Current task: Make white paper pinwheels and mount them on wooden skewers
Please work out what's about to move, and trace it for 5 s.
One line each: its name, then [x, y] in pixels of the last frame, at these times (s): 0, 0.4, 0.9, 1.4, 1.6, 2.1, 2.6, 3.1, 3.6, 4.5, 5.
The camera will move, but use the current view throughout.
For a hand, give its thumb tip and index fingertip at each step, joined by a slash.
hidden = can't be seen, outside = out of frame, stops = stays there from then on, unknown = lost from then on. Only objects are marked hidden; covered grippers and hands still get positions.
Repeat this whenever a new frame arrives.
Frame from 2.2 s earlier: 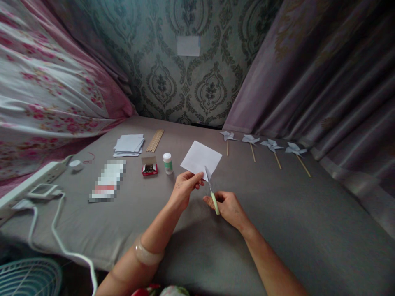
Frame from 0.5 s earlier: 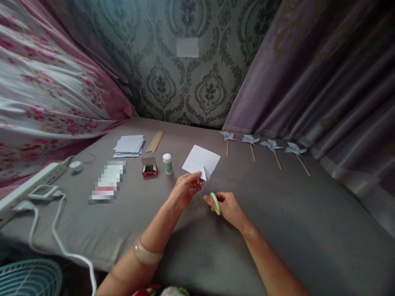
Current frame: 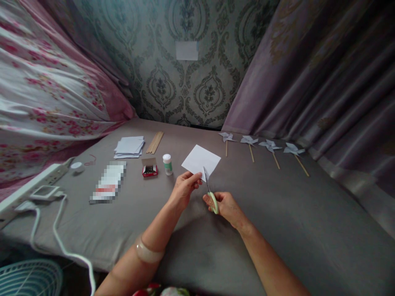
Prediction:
white paper square: [201, 162] [198, 159] [202, 161] [220, 184] [220, 185] [219, 173] [218, 170] [217, 169] [205, 163] [199, 158] [199, 159]
scissors with pale green handles: [209, 192] [211, 197] [237, 183] [247, 175] [246, 178] [240, 177] [240, 178] [241, 178] [226, 184] [211, 196] [211, 196]
left hand: [204, 174]/[200, 177] [200, 172]/[198, 174] [199, 173]/[198, 172] [211, 190]/[213, 189] [212, 192]/[213, 192] [203, 171]/[202, 176] [215, 182]/[211, 183] [214, 182]/[211, 183] [206, 174]/[201, 177] [203, 172]/[197, 175] [203, 173]/[199, 175]
right hand: [202, 196]/[208, 206] [203, 202]/[210, 211] [228, 192]/[233, 196] [234, 180]/[237, 185] [233, 184]/[239, 189] [227, 180]/[229, 186] [227, 179]/[229, 186] [228, 180]/[230, 186] [217, 186]/[221, 196] [202, 204]/[212, 209] [202, 201]/[213, 209]

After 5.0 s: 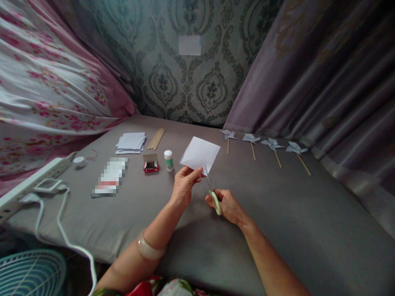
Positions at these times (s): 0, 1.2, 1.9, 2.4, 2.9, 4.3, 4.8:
white paper square: [200, 155] [199, 154] [201, 154] [204, 157] [211, 159] stops
left hand: [204, 169]/[200, 171] [202, 168]/[199, 171] [204, 169]/[200, 172] [207, 172]/[203, 171] [167, 182]/[166, 180] [116, 186]/[112, 180] [195, 185]/[196, 186]

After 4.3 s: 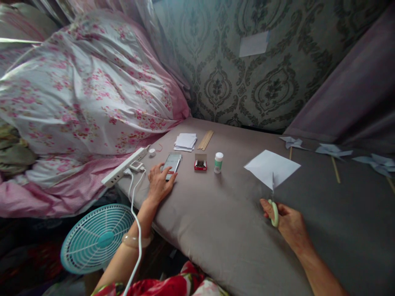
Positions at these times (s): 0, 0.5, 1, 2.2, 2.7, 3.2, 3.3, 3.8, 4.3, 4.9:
white paper square: [272, 168] [272, 166] [271, 165] [265, 164] stops
left hand: [174, 173]/[171, 169] [251, 191]/[250, 192] [260, 168]/[252, 172] [267, 177]/[256, 174] stops

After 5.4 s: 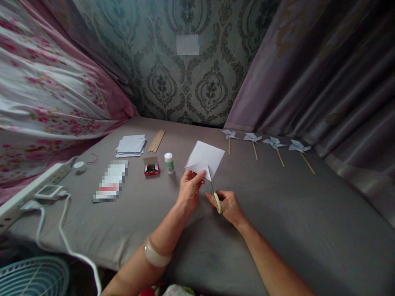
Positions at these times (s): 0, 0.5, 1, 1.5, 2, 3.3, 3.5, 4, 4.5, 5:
white paper square: [206, 160] [205, 159] [213, 173] [222, 174] [221, 169] [209, 156] stops
scissors with pale green handles: [214, 192] [213, 194] [246, 174] [248, 174] [245, 178] [219, 193] stops
left hand: [208, 172]/[201, 169] [207, 171]/[199, 169] [208, 175]/[208, 171] [212, 175]/[212, 176] [219, 181]/[216, 177] [211, 169]/[205, 165] stops
right hand: [204, 195]/[215, 206] [204, 197]/[215, 206] [235, 175]/[234, 184] [236, 177]/[240, 185] [232, 177]/[233, 185] [213, 195]/[216, 205] [212, 194]/[216, 206] [209, 196]/[217, 206] stops

